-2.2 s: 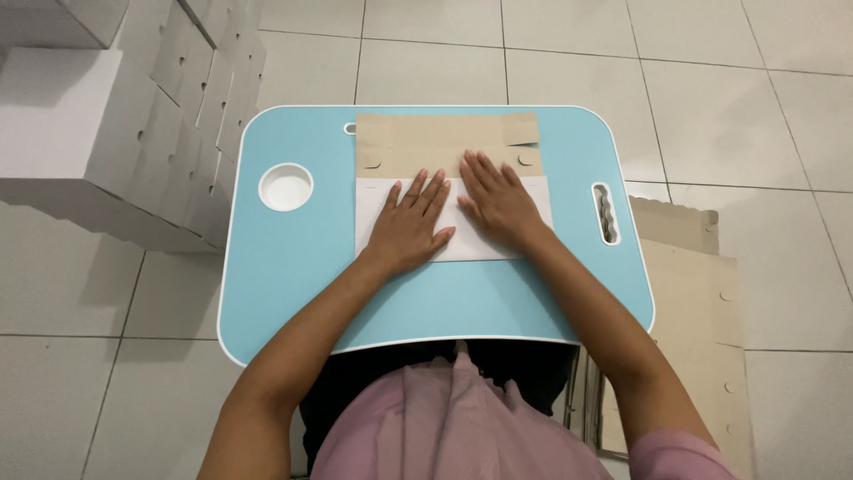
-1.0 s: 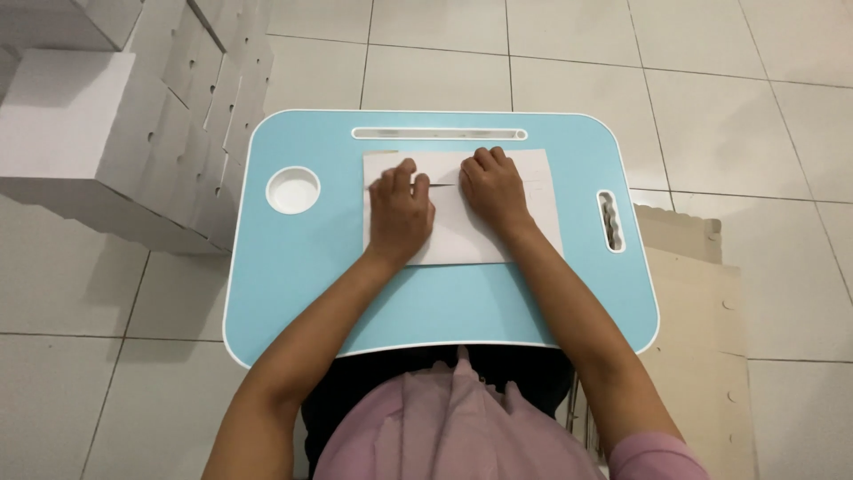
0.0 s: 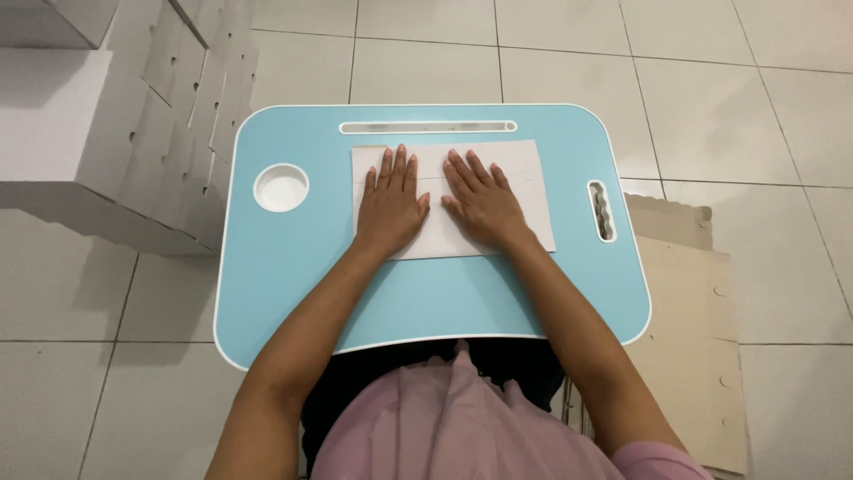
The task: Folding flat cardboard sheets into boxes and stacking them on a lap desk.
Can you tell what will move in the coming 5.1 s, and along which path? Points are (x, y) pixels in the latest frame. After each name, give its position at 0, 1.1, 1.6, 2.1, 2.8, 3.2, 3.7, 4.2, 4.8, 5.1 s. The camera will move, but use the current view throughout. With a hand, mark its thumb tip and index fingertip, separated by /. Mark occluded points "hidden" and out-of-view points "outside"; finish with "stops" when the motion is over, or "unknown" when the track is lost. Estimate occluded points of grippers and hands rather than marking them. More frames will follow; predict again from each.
left hand: (426, 194)/(413, 160) (396, 182)/(378, 148) (409, 186)/(392, 152) (388, 180)/(375, 146) (417, 188)/(404, 151) (427, 200)/(418, 163) (398, 187)/(387, 154) (395, 185)/(383, 152) (409, 191)/(402, 133) (429, 198)/(425, 139)
right hand: (442, 196)/(449, 165) (423, 189)/(436, 156) (482, 170)/(503, 144) (480, 168)/(499, 142) (486, 167)/(504, 140) (485, 167)/(502, 141) (428, 213)/(429, 178) (502, 155)/(513, 144) (462, 175)/(471, 164) (448, 159)/(467, 151)

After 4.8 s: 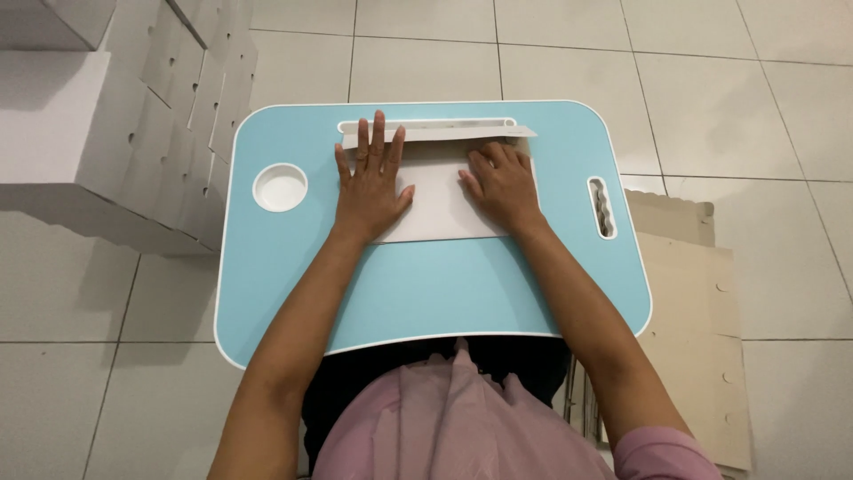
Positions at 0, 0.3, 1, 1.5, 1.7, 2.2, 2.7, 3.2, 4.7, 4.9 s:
white and brown cardboard box blank: (440, 187) (438, 188) (444, 171) (446, 193) (442, 182) (444, 180) (456, 186) (449, 172) (426, 164) (426, 163)
left hand: (409, 187)/(401, 129) (428, 194)/(424, 134) (401, 170)/(398, 159) (419, 293)/(404, 270) (413, 278)/(402, 241) (361, 280)/(370, 250) (392, 285)/(392, 297) (472, 323)/(475, 261) (320, 202)/(315, 170) (365, 197)/(361, 159)
right hand: (462, 171)/(471, 161) (447, 156)/(467, 147) (478, 178)/(516, 174) (489, 280)/(491, 273) (481, 274)/(484, 255) (535, 270)/(521, 245) (531, 273)/(531, 253) (496, 291)/(480, 272) (453, 186)/(476, 154) (452, 183)/(475, 153)

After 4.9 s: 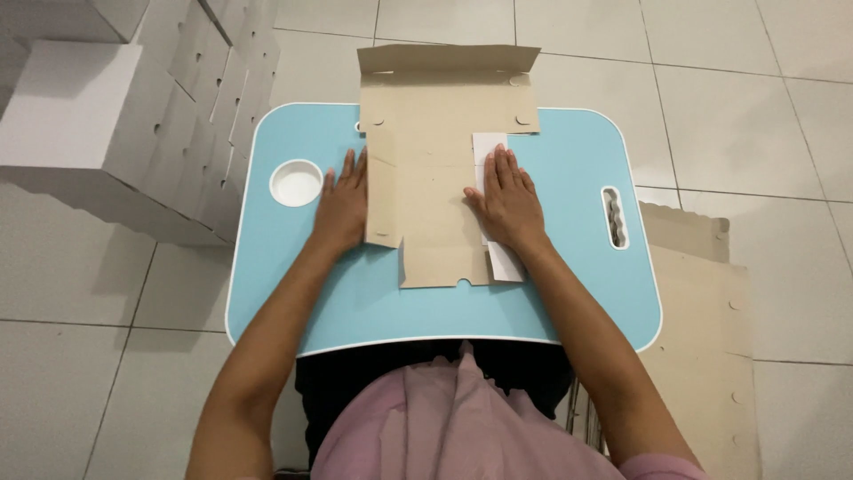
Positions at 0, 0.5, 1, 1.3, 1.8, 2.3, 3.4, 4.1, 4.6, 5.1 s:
left hand: (378, 197)/(376, 159) (475, 173)/(478, 141) (490, 168)/(490, 141) (489, 171)/(490, 143) (498, 241)/(499, 163) (492, 250)/(499, 163) (495, 250)/(502, 165) (492, 251)/(501, 167) (493, 254)/(497, 172) (387, 134)/(389, 125)
right hand: (465, 186)/(489, 158) (479, 183)/(489, 157) (505, 152)/(494, 139) (520, 219)/(521, 212) (496, 248)/(509, 233) (498, 248)/(509, 235) (533, 204)/(518, 187) (544, 319)/(524, 287) (481, 140)/(472, 121) (456, 140)/(455, 115)

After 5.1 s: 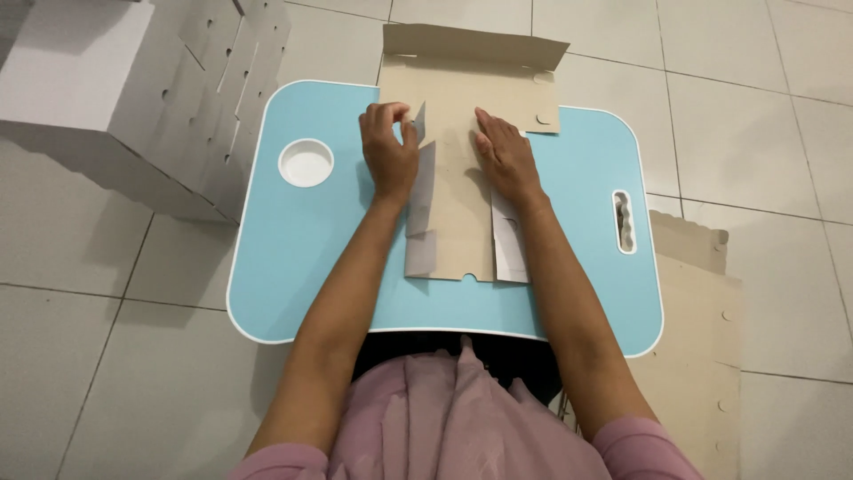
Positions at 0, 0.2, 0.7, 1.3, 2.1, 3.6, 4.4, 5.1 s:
white and brown cardboard box blank: (460, 153) (459, 153) (471, 153) (471, 152) (474, 154) (470, 204) (469, 203) (461, 206)
left hand: (407, 121)/(411, 112) (424, 143)/(428, 140) (414, 145)/(423, 134) (409, 175)/(416, 160) (394, 273)/(398, 269) (465, 156)/(475, 140) (464, 158)/(475, 141) (370, 107)/(382, 76)
right hand: (478, 132)/(476, 107) (462, 145)/(466, 103) (438, 178)/(439, 144) (437, 177)/(440, 142) (438, 177)/(441, 143) (570, 103)/(563, 104) (554, 97)/(545, 105) (484, 119)/(509, 98)

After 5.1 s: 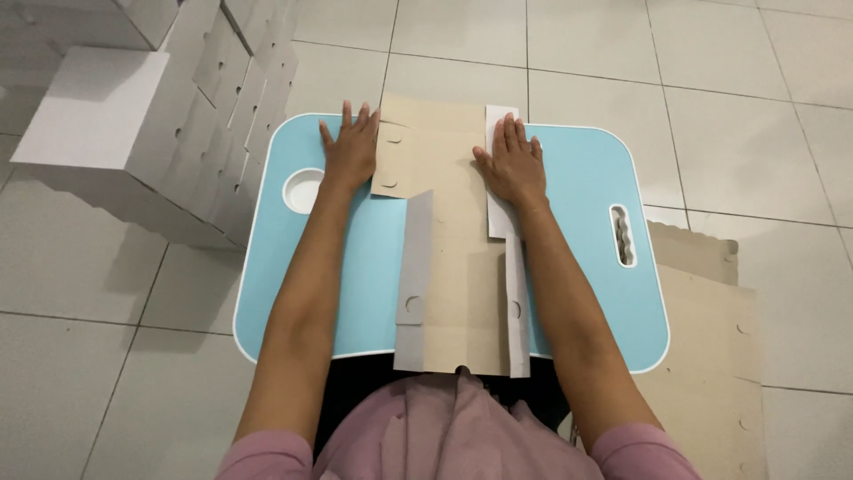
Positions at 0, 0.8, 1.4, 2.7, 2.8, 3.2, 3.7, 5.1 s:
white and brown cardboard box blank: (457, 229) (464, 233) (462, 237) (463, 232) (463, 232) (462, 218) (456, 219) (433, 193)
left hand: (367, 139)/(377, 110) (444, 146)/(433, 118) (443, 149)/(430, 120) (416, 379)/(410, 315) (408, 370)/(413, 322) (401, 335)/(414, 315) (411, 329)/(413, 301) (482, 296)/(478, 271)
right hand: (476, 146)/(500, 125) (474, 148)/(500, 126) (499, 177)/(510, 162) (526, 370)/(548, 303) (512, 379)/(528, 324) (504, 348)/(501, 335) (512, 336)/(509, 324) (497, 276)/(487, 288)

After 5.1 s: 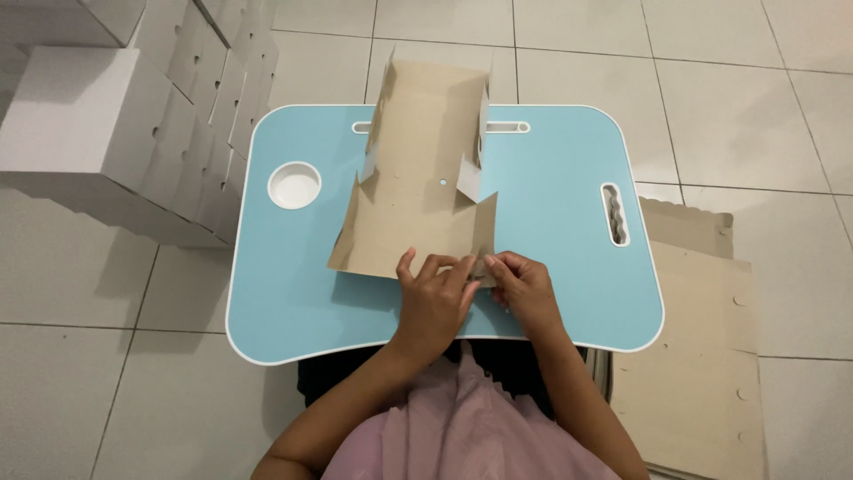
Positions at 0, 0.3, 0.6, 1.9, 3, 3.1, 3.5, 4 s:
white and brown cardboard box blank: (422, 180) (419, 177) (418, 176) (415, 173) (414, 168) (415, 170) (423, 167) (450, 180)
left hand: (477, 282)/(472, 256) (466, 273)/(461, 249) (464, 272)/(459, 247) (459, 264)/(458, 257) (457, 269)/(458, 253) (460, 273)/(459, 252) (421, 260)/(420, 235) (427, 265)/(427, 231)
right hand: (492, 260)/(483, 273) (490, 252)/(479, 258) (487, 249)/(479, 258) (481, 253)/(479, 268) (478, 250)/(472, 246) (467, 253)/(461, 246) (486, 255)/(487, 241) (528, 246)/(535, 232)

